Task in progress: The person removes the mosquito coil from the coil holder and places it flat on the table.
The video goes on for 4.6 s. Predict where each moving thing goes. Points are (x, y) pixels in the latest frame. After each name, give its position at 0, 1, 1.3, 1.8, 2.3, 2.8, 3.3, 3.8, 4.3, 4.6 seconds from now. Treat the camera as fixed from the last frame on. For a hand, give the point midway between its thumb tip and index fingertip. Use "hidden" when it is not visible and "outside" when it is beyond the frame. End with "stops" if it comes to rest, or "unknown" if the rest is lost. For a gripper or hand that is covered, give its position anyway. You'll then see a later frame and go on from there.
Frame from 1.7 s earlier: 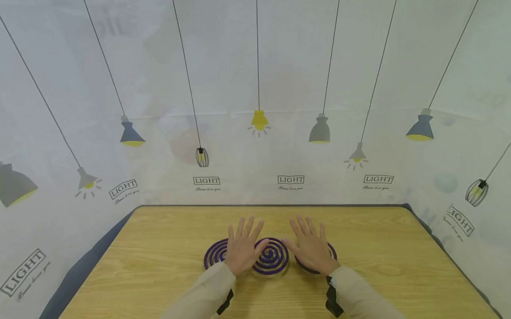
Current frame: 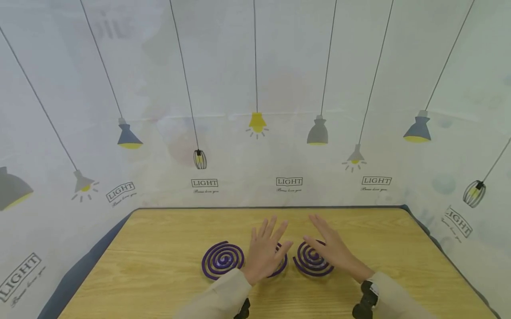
left hand: (288, 227) (299, 231) (301, 231) (306, 238) (310, 245) (307, 245) (306, 246) (306, 246) stops
right hand: (305, 223) (323, 230) (323, 235) (322, 241) (323, 243) (324, 244) (324, 245) (325, 244) stops

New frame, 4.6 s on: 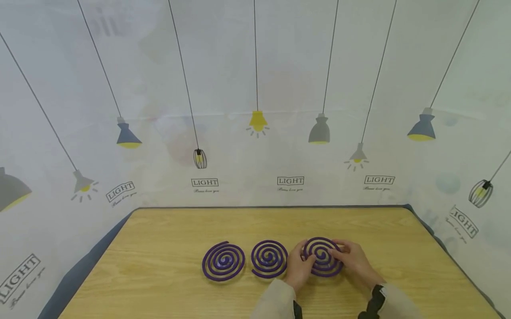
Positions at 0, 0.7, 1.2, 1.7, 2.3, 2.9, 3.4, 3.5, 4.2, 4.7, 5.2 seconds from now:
purple spiral mosquito coil: (323, 256) (319, 247) (319, 240) (316, 234) (315, 233) (316, 238) stops
left hand: (308, 243) (306, 236) (300, 235) (297, 234) (296, 230) (298, 234) (299, 234) (298, 233) (303, 237) stops
right hand: (328, 241) (329, 234) (331, 229) (329, 224) (327, 226) (327, 232) (329, 232) (329, 232) (331, 235) stops

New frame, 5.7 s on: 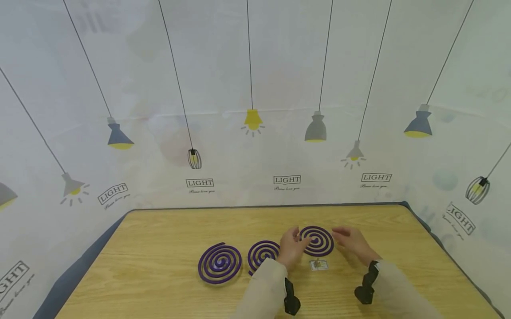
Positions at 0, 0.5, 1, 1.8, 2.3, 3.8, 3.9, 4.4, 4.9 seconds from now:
purple spiral mosquito coil: (266, 259) (266, 259) (266, 259) (266, 259) (266, 259) (279, 261) stops
left hand: (302, 228) (296, 223) (279, 221) (256, 233) (259, 239) (268, 247) stops
right hand: (330, 228) (323, 221) (308, 226) (285, 242) (281, 248) (291, 247) stops

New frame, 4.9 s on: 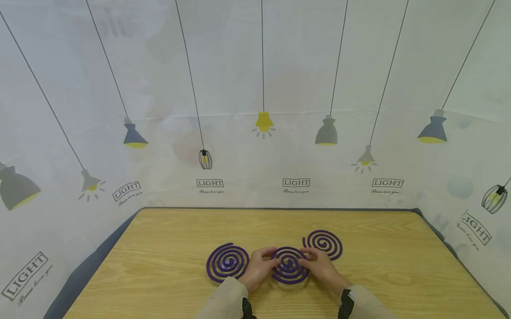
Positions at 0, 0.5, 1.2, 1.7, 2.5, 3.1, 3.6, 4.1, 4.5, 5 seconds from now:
purple spiral mosquito coil: (290, 265) (289, 262) (285, 256) (283, 243) (281, 237) (282, 240) stops
left hand: (278, 250) (278, 246) (274, 238) (269, 234) (267, 229) (268, 236) (269, 236) stops
right hand: (298, 251) (299, 246) (299, 242) (299, 233) (296, 230) (296, 235) stops

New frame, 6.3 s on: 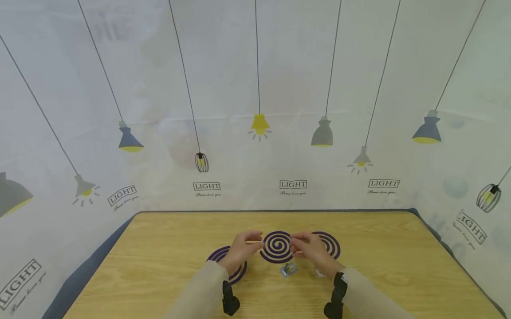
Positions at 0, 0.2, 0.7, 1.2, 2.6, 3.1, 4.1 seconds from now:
left hand: (263, 234) (258, 231) (247, 233) (226, 234) (213, 258) (213, 257) (212, 253)
right hand: (290, 235) (287, 236) (275, 240) (251, 251) (244, 254) stops

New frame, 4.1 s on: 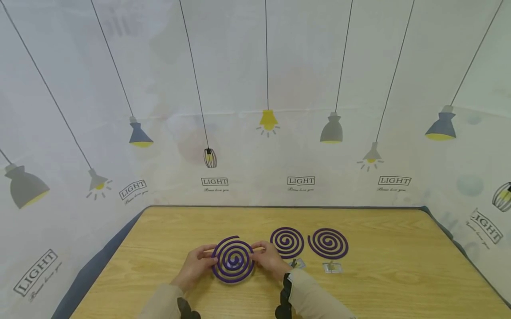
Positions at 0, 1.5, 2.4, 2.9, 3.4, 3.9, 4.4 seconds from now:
purple spiral mosquito coil: (233, 260) (243, 238) (244, 236) (241, 237) (237, 240) stops
left hand: (220, 248) (229, 229) (230, 230) (227, 234) (223, 236) stops
right hand: (251, 247) (261, 229) (262, 231) (260, 233) (257, 237) stops

